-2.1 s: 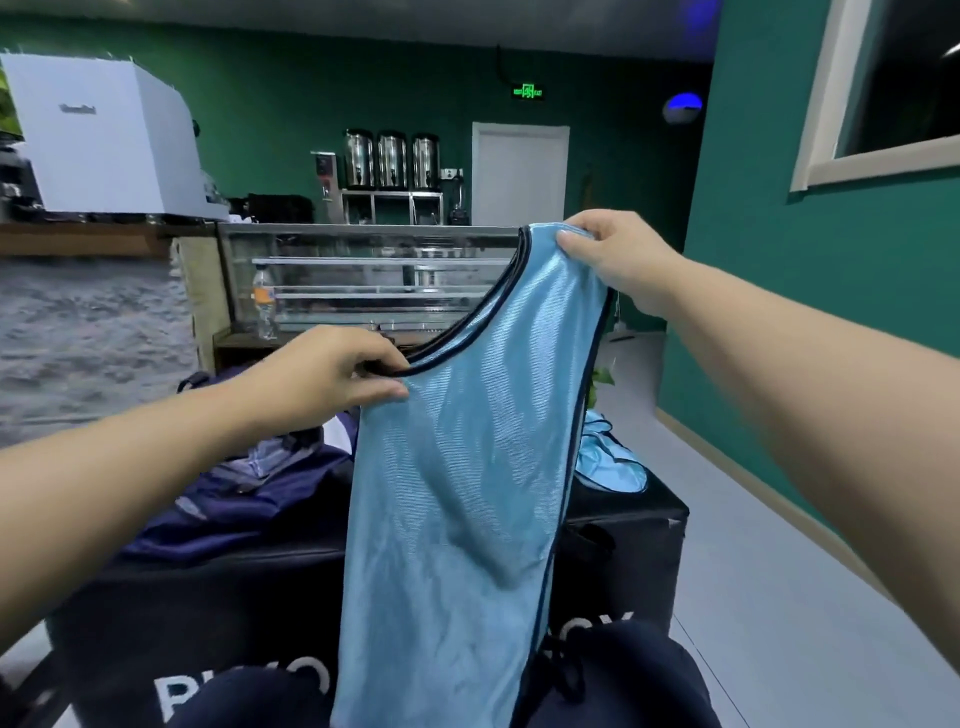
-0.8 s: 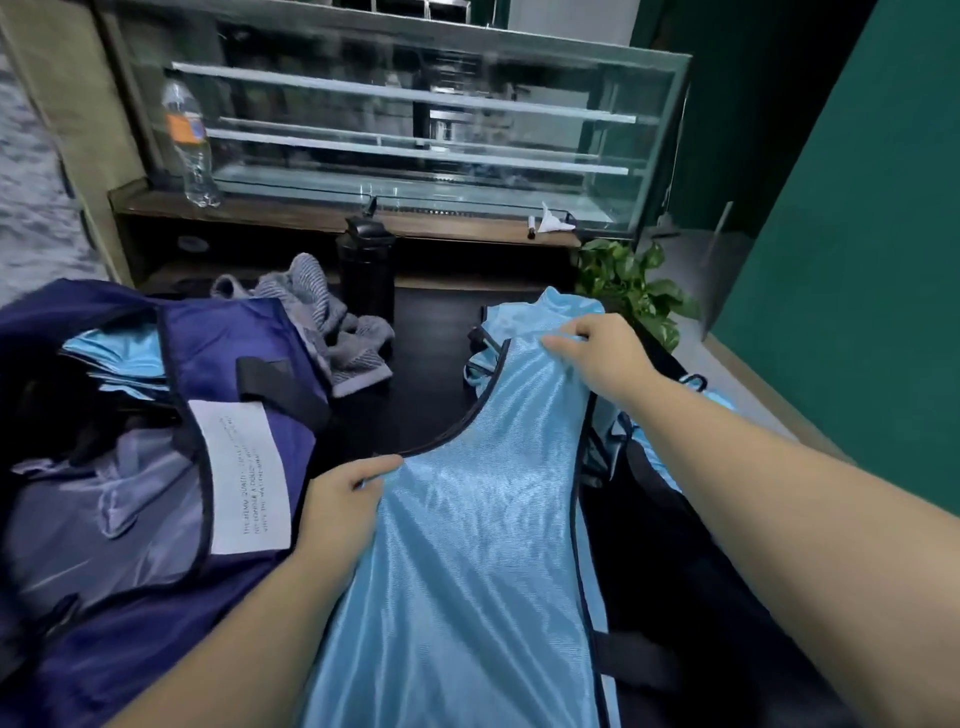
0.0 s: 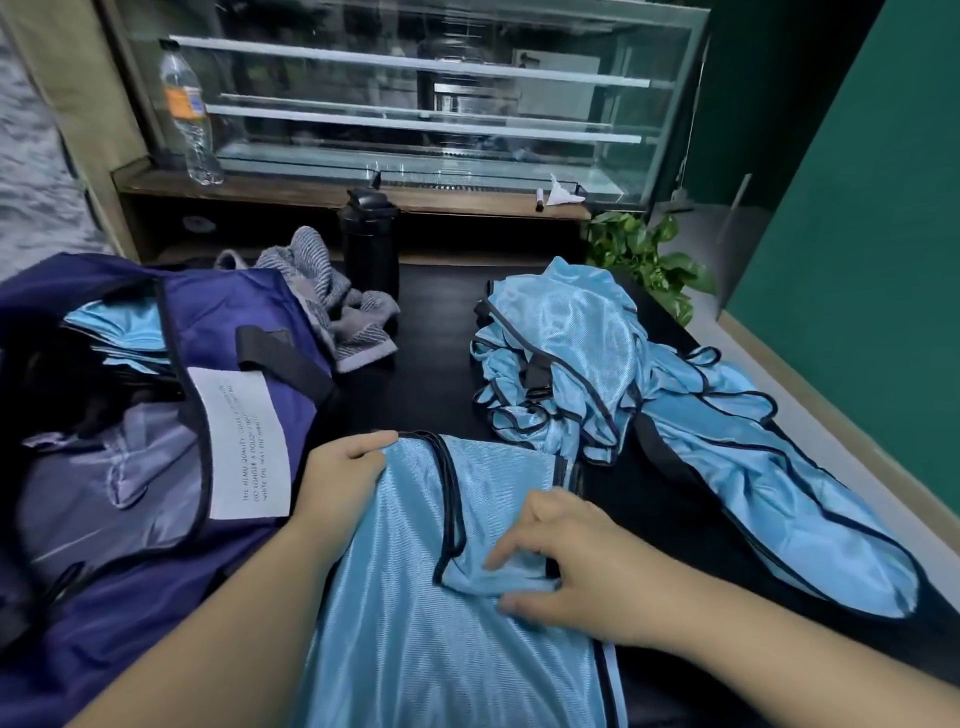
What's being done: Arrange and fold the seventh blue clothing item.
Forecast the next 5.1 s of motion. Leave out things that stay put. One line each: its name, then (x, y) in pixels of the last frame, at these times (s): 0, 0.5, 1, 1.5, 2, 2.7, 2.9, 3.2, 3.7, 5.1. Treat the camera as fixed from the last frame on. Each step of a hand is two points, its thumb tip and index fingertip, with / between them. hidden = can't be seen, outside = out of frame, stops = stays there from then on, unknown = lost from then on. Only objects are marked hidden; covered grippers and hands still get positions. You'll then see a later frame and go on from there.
light blue sports bib with black trim: (458, 615) (457, 619) (463, 618) (482, 581) (499, 646) (503, 681) (508, 683) (497, 641) (501, 621) (497, 637)
left hand: (378, 456)/(395, 430) (377, 453)/(393, 424) (393, 448)/(396, 440) (407, 405)/(398, 410) (366, 483)/(415, 465) (473, 692)/(511, 577) (497, 645)/(535, 592) (439, 485)/(458, 442) (425, 455)/(417, 450) outside/(399, 688)
right hand: (486, 597)/(475, 559) (534, 495)/(541, 468) (536, 496)/(575, 490) (571, 450)/(586, 443) (609, 502)/(594, 479) (609, 670)/(569, 612) (602, 636)/(572, 606) (572, 476)/(549, 450) (576, 487)/(571, 451) outside/(555, 658)

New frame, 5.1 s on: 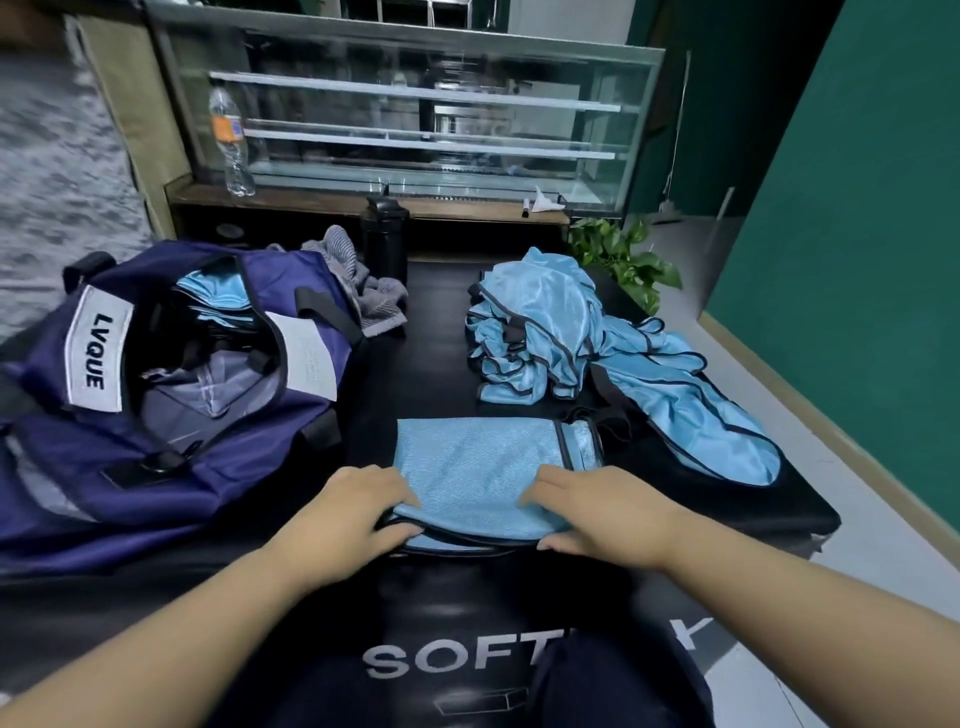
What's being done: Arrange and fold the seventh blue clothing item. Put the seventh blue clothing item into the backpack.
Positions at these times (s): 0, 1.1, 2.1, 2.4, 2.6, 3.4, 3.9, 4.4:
light blue sports bib with black trim: (480, 480) (460, 500) (452, 444) (459, 455) (463, 479) (323, 514) (244, 399) (192, 350)
left hand: (423, 526)/(415, 516) (393, 611)/(426, 494) (389, 426)/(375, 443) (415, 436)/(372, 454) (433, 465)/(396, 494) (343, 442)/(298, 409) (165, 410)/(166, 389) (78, 337)/(121, 324)
right hand: (535, 538)/(520, 500) (532, 552)/(510, 503) (516, 416)/(528, 458) (516, 436)/(532, 466) (522, 474)/(534, 488) (322, 445)/(340, 431) (284, 353)/(278, 366) (242, 343)/(220, 344)

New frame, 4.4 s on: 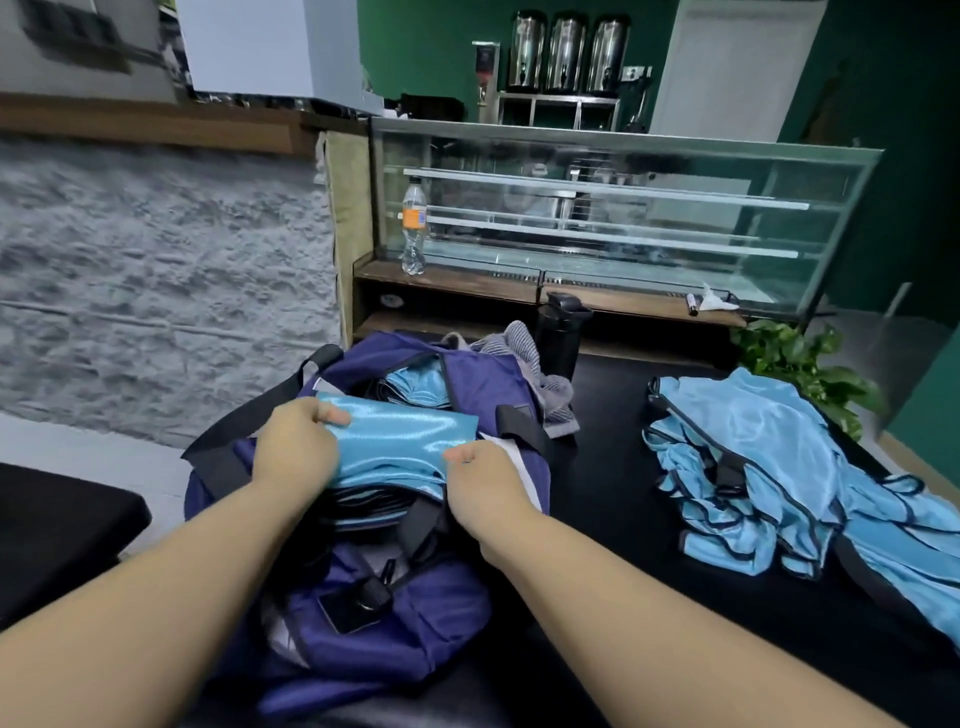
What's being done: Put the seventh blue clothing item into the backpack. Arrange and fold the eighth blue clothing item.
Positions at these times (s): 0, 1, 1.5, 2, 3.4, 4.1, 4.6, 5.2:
light blue sports bib with black trim: (394, 453) (400, 483) (390, 499) stops
light blue sports bib with black trim: (758, 443) (758, 443) (758, 443) (758, 443) (765, 500) (827, 650) (766, 717) outside
left hand: (308, 434)/(344, 424) (425, 501)/(437, 499) (621, 618)/(638, 578) (632, 604)/(625, 558) (637, 617)/(647, 569) outside outside outside
right hand: (452, 462)/(438, 466) (430, 519)/(425, 504) (712, 601)/(716, 544) (773, 504)/(800, 484) (750, 667)/(728, 660) outside/(838, 710) outside/(800, 723) outside

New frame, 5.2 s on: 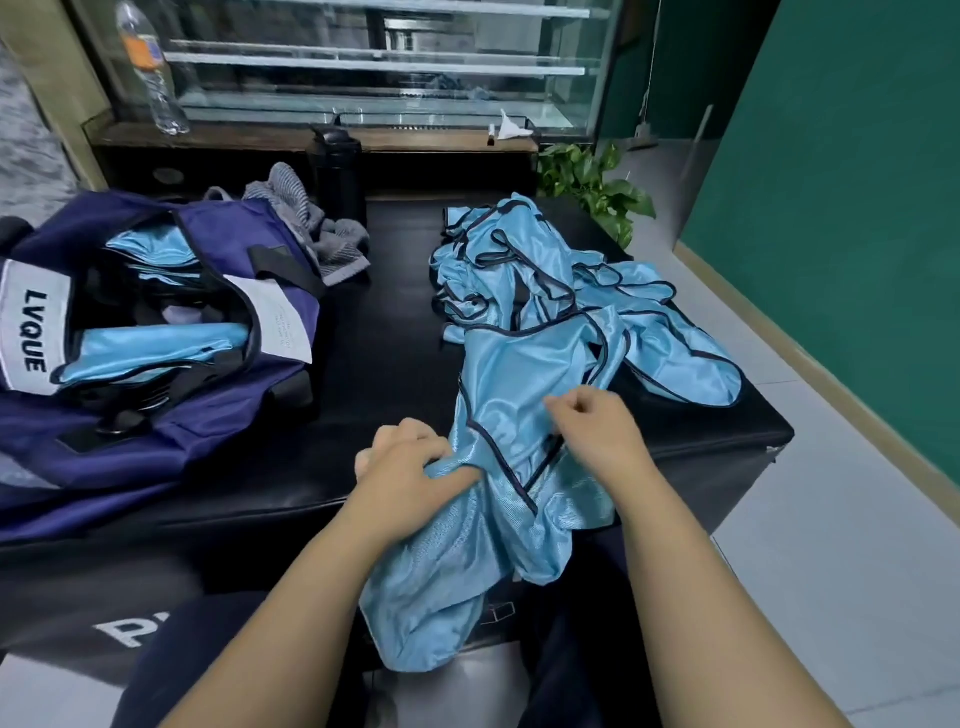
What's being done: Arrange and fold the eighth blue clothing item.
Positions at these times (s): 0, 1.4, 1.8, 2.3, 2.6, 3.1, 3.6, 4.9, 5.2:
light blue sports bib with black trim: (495, 465) (435, 710) outside outside outside outside outside hidden hidden
left hand: (484, 460)/(457, 479) (418, 434)/(408, 351) (488, 513)/(436, 391) unknown
right hand: (547, 395)/(554, 421) (419, 435)/(405, 469) (501, 431)/(461, 442) (690, 535)/(769, 479) (652, 627)/(630, 709) (609, 654)/(610, 718) (838, 614)/(755, 559) unknown

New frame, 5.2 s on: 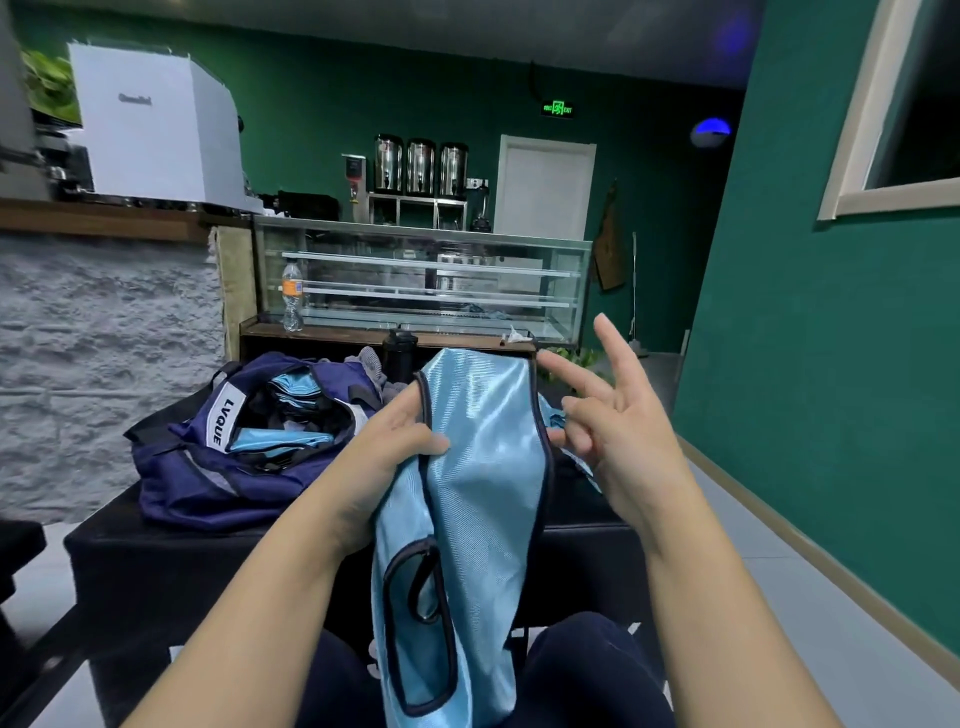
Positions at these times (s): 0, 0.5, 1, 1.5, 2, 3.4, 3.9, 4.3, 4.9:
light blue sports bib with black trim: (465, 540) (451, 541) (468, 552) (461, 554) (455, 571) (474, 582) (481, 579) (469, 588) (468, 580)
left hand: (447, 449)/(480, 379) (457, 442)/(474, 381) (470, 412)/(474, 396) (486, 437)/(485, 377) (457, 424)/(467, 403) (485, 417)/(496, 427) (491, 426)/(492, 440) (516, 436)/(468, 455) (502, 415)/(451, 432)
right hand: (562, 405)/(590, 314) (506, 438)/(498, 368) (531, 402)/(527, 357) (523, 420)/(516, 342) (520, 425)/(509, 395) (508, 417)/(508, 430) (564, 425)/(520, 413) (512, 420)/(495, 403) (482, 423)/(479, 405)

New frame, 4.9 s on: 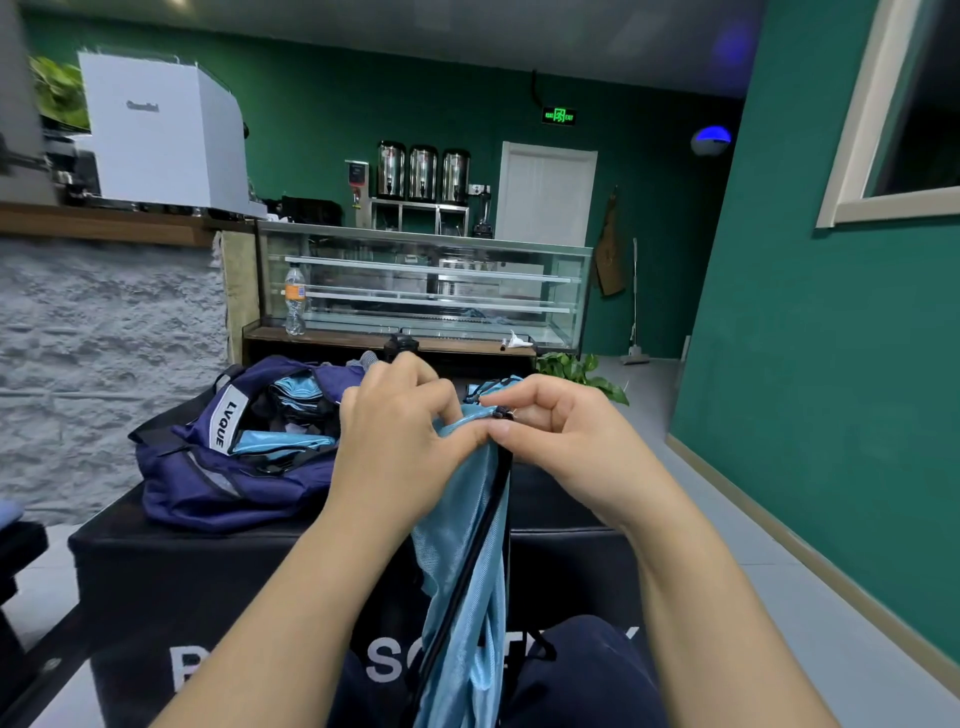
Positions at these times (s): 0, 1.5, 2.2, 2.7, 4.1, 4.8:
light blue sports bib with black trim: (465, 578) (468, 446) (476, 479) (452, 452) (467, 464) (470, 505)
left hand: (499, 417)/(450, 434) (458, 192)/(432, 214) (437, 423)/(411, 408) (428, 344)/(397, 345) (417, 409)/(425, 401) (431, 456)/(444, 440)
right hand: (480, 425)/(477, 408) (462, 178)/(482, 205) (558, 239)/(555, 258) (616, 227)/(603, 240) (524, 322)/(528, 330) (509, 378)/(520, 390)

